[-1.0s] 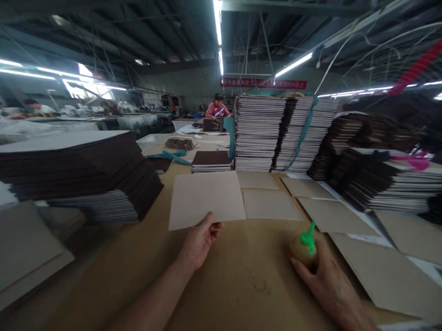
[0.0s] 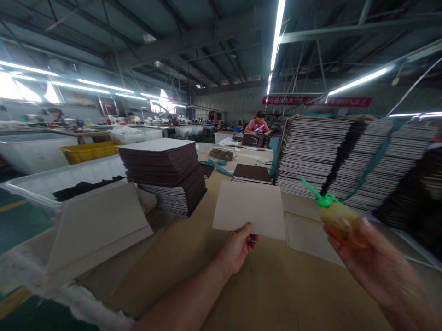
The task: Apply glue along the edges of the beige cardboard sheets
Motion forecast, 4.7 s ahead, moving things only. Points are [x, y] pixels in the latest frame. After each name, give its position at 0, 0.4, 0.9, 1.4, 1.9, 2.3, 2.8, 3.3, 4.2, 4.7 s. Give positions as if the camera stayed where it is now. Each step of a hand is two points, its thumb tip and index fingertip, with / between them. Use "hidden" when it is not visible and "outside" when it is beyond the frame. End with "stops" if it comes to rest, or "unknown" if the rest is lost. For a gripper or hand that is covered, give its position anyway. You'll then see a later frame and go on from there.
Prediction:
beige cardboard sheet: [249, 209] [257, 211] [262, 212] [265, 213] [267, 216] [266, 215] [266, 215] [265, 212] [266, 216] [267, 219]
glue bottle with green nozzle: [341, 223] [303, 226] [270, 229] [267, 233] [265, 241] [267, 239] [270, 234] [275, 226] [272, 237] [266, 249]
left hand: [253, 224]/[254, 229] [260, 230]/[262, 236] [267, 236]/[269, 241] [268, 241]/[271, 243] [268, 243]/[269, 241] [268, 243]/[269, 242] [269, 243]/[270, 241] [269, 242]/[272, 246] unknown
right hand: [355, 217]/[338, 213] [304, 223]/[304, 213] [267, 233]/[269, 218] [265, 241]/[264, 227] [267, 247]/[262, 234] [266, 246]/[263, 233] [269, 239]/[267, 226] [273, 234]/[273, 221] [273, 244]/[270, 231] [270, 252]/[265, 238]

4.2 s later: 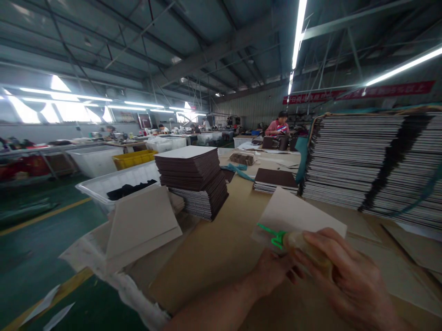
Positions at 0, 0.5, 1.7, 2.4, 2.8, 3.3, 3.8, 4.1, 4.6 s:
beige cardboard sheet: [295, 226] [297, 229] [295, 225] [296, 236] [300, 239] stops
glue bottle with green nozzle: [305, 249] [298, 262] [311, 240] [330, 229] [337, 216] [331, 219] [333, 217] [334, 218] [338, 216]
right hand: [306, 258]/[302, 242] [304, 266]/[296, 250] [310, 244]/[310, 230] [326, 231]/[332, 219] [331, 216]/[340, 207] [327, 219]/[332, 208] [326, 221]/[331, 210] [329, 222]/[334, 211] [331, 218]/[340, 207]

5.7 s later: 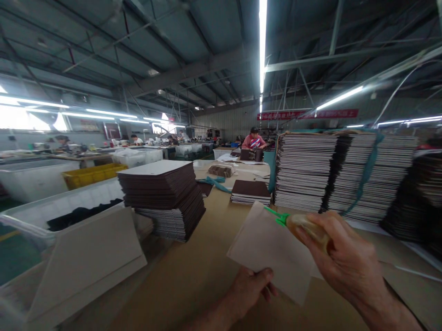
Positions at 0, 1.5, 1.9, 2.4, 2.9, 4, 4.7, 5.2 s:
glue bottle with green nozzle: [306, 230] [343, 251] [349, 254] [357, 260] [361, 263] [370, 271] [387, 282] [378, 278]
left hand: [271, 270]/[275, 281] [273, 269]/[274, 290] [273, 269]/[274, 289] [274, 269]/[274, 288] [272, 269]/[273, 289] [271, 270]/[272, 288] [270, 268]/[270, 288] [271, 270]/[272, 291]
right hand: [299, 232]/[304, 221] [336, 250]/[342, 243] [342, 253]/[347, 246] [349, 258]/[354, 251] [352, 262]/[358, 255] [359, 269]/[368, 263] [375, 280]/[382, 274] [373, 279]/[380, 273]

